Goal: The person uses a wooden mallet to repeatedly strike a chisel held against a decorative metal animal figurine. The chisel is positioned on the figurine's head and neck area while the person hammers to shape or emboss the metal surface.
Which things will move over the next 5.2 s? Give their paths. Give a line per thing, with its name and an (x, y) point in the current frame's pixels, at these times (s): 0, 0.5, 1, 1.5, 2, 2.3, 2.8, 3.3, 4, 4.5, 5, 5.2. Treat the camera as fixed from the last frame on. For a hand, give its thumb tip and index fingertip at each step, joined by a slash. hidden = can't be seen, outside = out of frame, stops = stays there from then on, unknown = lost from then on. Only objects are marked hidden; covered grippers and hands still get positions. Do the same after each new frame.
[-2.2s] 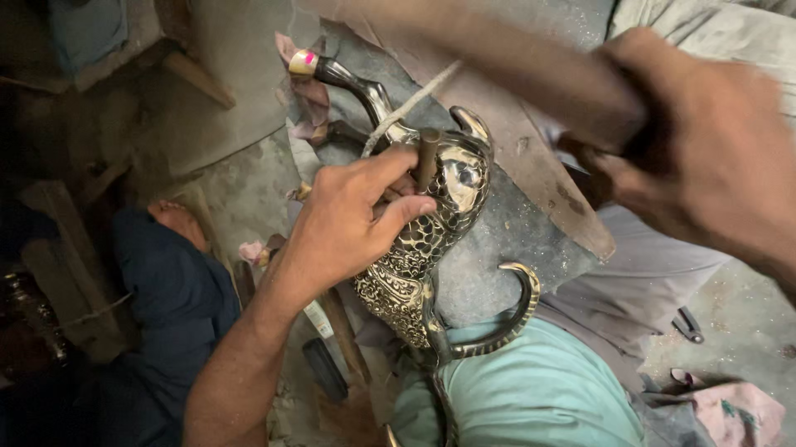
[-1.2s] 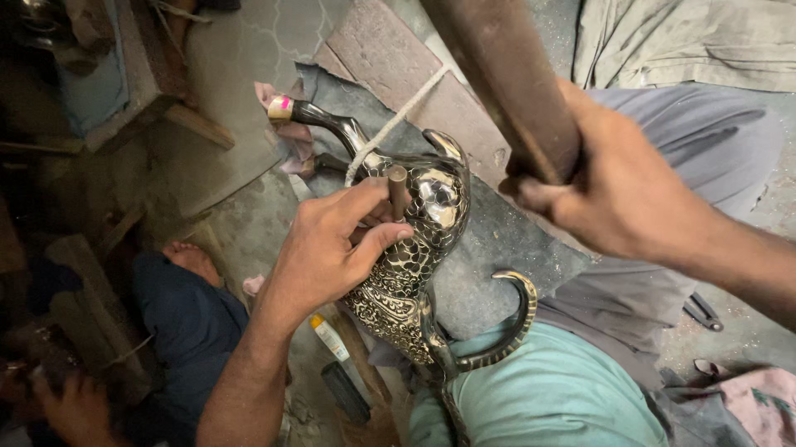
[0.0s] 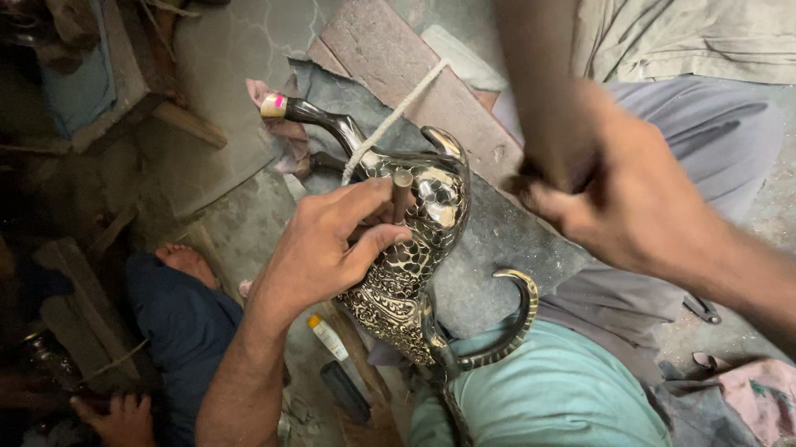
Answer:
wooden mallet: (547, 99) (549, 121) (506, 163) (628, 165) (597, 169) (602, 142) (645, 135) (654, 136) (577, 166) (577, 164) (580, 174) (586, 158)
metal chisel: (400, 196) (403, 198) (405, 198) (319, 195) (412, 203) (423, 203) (418, 211) (415, 213) (414, 217) (419, 216) (402, 205) (417, 209)
left hand: (406, 235)/(396, 200) (405, 236)/(399, 202) (409, 229)/(403, 191) (357, 222)/(337, 179) (427, 237)/(413, 190) (435, 238)/(416, 196) (426, 239)/(411, 204) (422, 240)/(411, 207) (419, 243)/(413, 204) (418, 241)/(406, 212) (422, 237)/(413, 199) (426, 240)/(413, 195)
right hand: (526, 190)/(540, 113) (533, 195)/(555, 133) (567, 211)/(579, 157) (598, 254)/(637, 210) (642, 231)/(652, 175) (664, 203)/(661, 103) (657, 195)/(657, 119) (641, 206)/(649, 115) (649, 212)/(630, 156) (642, 214)/(642, 152) (654, 212)/(646, 149) (647, 207)/(630, 139)

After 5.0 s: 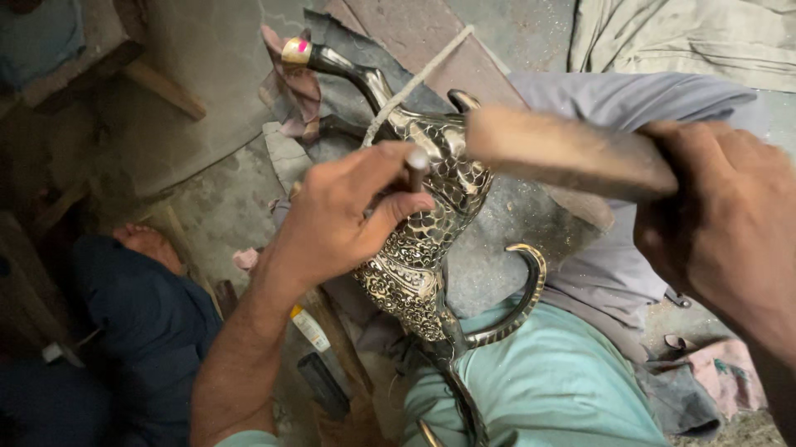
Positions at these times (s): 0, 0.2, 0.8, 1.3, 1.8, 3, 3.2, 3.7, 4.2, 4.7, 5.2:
wooden mallet: (585, 156) (593, 140) (681, 121) (696, 99) (676, 120) (718, 104) (623, 147) (580, 150) (663, 199) (614, 165) (577, 170)
metal chisel: (415, 175) (431, 180) (427, 181) (424, 184) (430, 185) (445, 188) (411, 156) (440, 175) (332, 203) (447, 159) (468, 171)
left hand: (434, 209)/(427, 169) (438, 212)/(427, 166) (427, 213)/(417, 179) (425, 219)/(424, 177) (427, 213)/(428, 174) (427, 211)/(445, 175) (433, 192)/(431, 149) (433, 201)/(436, 159) (372, 218)/(341, 191) (453, 194)/(445, 140) (454, 206)/(460, 162)
right hand: (652, 195)/(651, 132) (646, 190)/(638, 122) (649, 194)/(655, 124) (621, 186)/(647, 116) (640, 178)/(642, 105) (634, 181)/(644, 144) (680, 182)/(687, 132) (663, 184)/(665, 122) (644, 262)/(680, 227) (605, 246)/(640, 167) (623, 219)/(606, 149)

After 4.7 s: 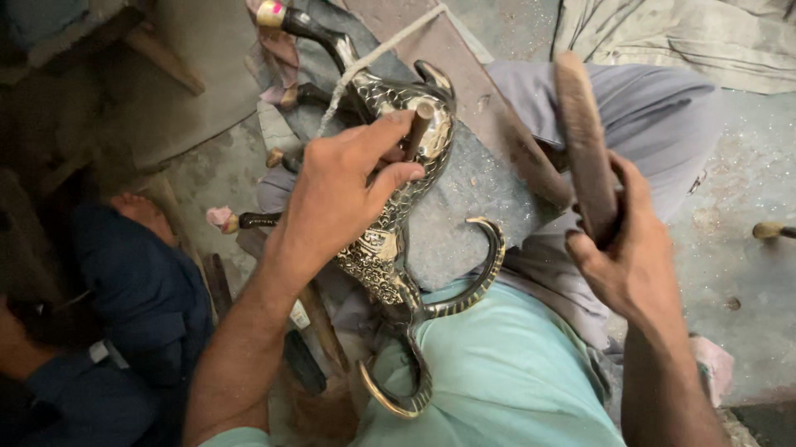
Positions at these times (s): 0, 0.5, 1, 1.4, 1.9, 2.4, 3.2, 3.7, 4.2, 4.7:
wooden mallet: (588, 155) (549, 157) (618, 165) (613, 166) (548, 186) (550, 171) (572, 120) (540, 139) (551, 131) (633, 119)
metal chisel: (417, 133) (438, 145) (431, 146) (432, 148) (434, 151) (440, 153) (425, 145) (422, 136) (427, 147) (432, 144)
left hand: (423, 168)/(415, 113) (424, 180)/(429, 136) (417, 179)/(423, 137) (415, 181)/(421, 142) (414, 184)/(424, 141) (421, 183)/(431, 142) (420, 180)/(418, 132) (422, 175)/(413, 123) (421, 179)/(424, 124) (418, 183)/(422, 131)
right hand: (576, 235)/(614, 159) (592, 208)/(577, 136) (596, 214)/(638, 139) (602, 227)/(638, 154) (601, 247)/(593, 172) (607, 229)/(596, 160) (638, 181)/(636, 106) (599, 178)/(585, 111) (630, 173)/(608, 97) (611, 181)/(619, 94)

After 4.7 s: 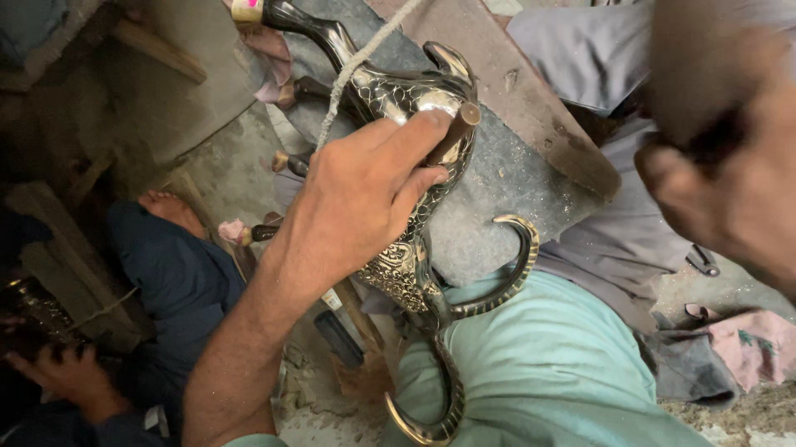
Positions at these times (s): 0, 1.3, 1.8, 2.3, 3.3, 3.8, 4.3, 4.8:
wooden mallet: (696, 75) (702, 101) (675, 189) (629, 271) (629, 271) (629, 271) (665, 198) (738, 23)
metal chisel: (454, 134) (485, 129) (290, 209) (395, 250) (554, 246) (384, 237) (398, 116) (445, 108)
engraved metal horned animal figurine: (410, 223) (410, 223) (410, 223) (406, 197) (431, 193) (425, 214) stops
left hand: (442, 178)/(443, 122) (461, 164)/(480, 107) (337, 207)/(303, 191) (438, 264)/(411, 241) (589, 288)/(573, 243) (431, 250)/(409, 229) (437, 135)/(412, 126) (464, 133)/(444, 98)
right hand: (665, 151)/(680, 45) (685, 186)/(689, 117) (638, 239)/(690, 193) outside outside (735, 251)/(721, 211) (648, 250)/(694, 204) (714, 120)/(782, 51)

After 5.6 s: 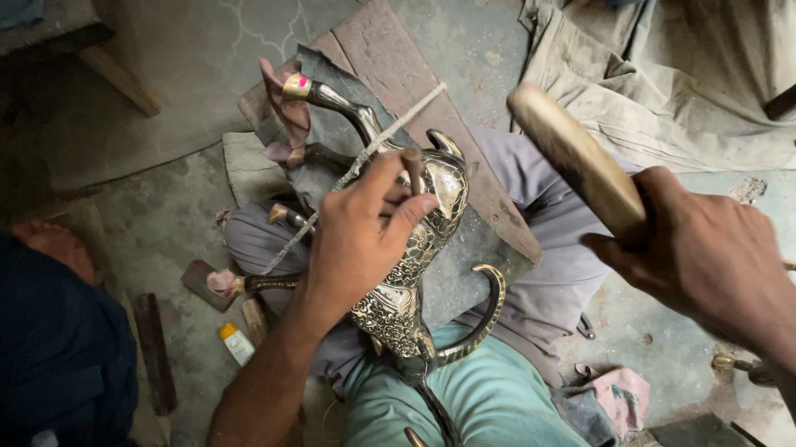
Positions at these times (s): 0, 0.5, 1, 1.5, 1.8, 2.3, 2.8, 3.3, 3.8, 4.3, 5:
wooden mallet: (591, 171) (549, 163) (559, 127) (583, 114) (568, 135) (598, 102) (595, 124) (574, 158) (538, 54) (578, 47) (614, 53)
metal chisel: (414, 174) (430, 176) (422, 174) (425, 174) (426, 175) (432, 175) (441, 168) (436, 167) (394, 172) (428, 159) (457, 143)
left hand: (430, 196)/(415, 162) (440, 197)/(425, 162) (434, 197)/(418, 165) (436, 199)/(419, 169) (436, 199)/(420, 170) (439, 202)/(429, 161) (446, 200)/(433, 164) (445, 182)/(432, 151) (423, 188)/(397, 188) (448, 184)/(424, 150) (469, 182)/(447, 151)
right hand: (604, 251)/(648, 204) (590, 189)/(567, 138) (633, 149)/(605, 89) (625, 168)/(619, 111) (638, 170)/(617, 109) (621, 186)/(621, 129) (644, 169)/(626, 128) (659, 187)/(645, 148) (617, 105)/(595, 51) (681, 124)/(658, 83) (641, 121)/(630, 58)

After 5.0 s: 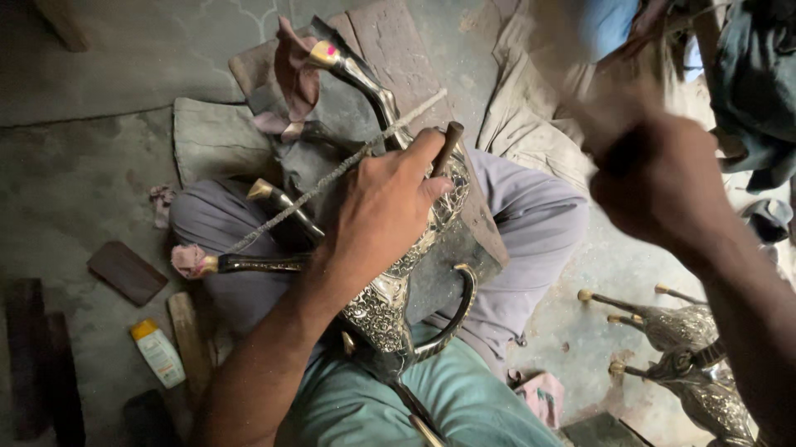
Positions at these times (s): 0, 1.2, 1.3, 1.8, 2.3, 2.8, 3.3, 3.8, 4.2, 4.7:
wooden mallet: (591, 93) (602, 98) (558, 136) (555, 145) (536, 168) (567, 72) (493, 107) (511, 41) (490, 70) (484, 74)
metal chisel: (446, 149) (437, 160) (442, 159) (441, 160) (377, 166) (378, 171) (388, 169) (395, 162) (398, 159) (401, 155)
left hand: (453, 187)/(436, 155) (446, 189)/(430, 153) (448, 191)/(431, 158) (444, 183)/(427, 163) (408, 180)/(378, 150) (409, 180)/(382, 161) (414, 180)/(387, 162) (420, 178)/(399, 168) (422, 177)/(399, 149) (424, 175)/(402, 163)
right hand: (598, 154)/(596, 101) (632, 145)/(616, 107) (622, 154)/(612, 118) (629, 169)/(624, 150) (592, 199)/(572, 148) (621, 135)/(579, 73) (647, 113)/(572, 58) (615, 110)/(594, 37) (603, 116)/(595, 31) (614, 123)/(596, 37)

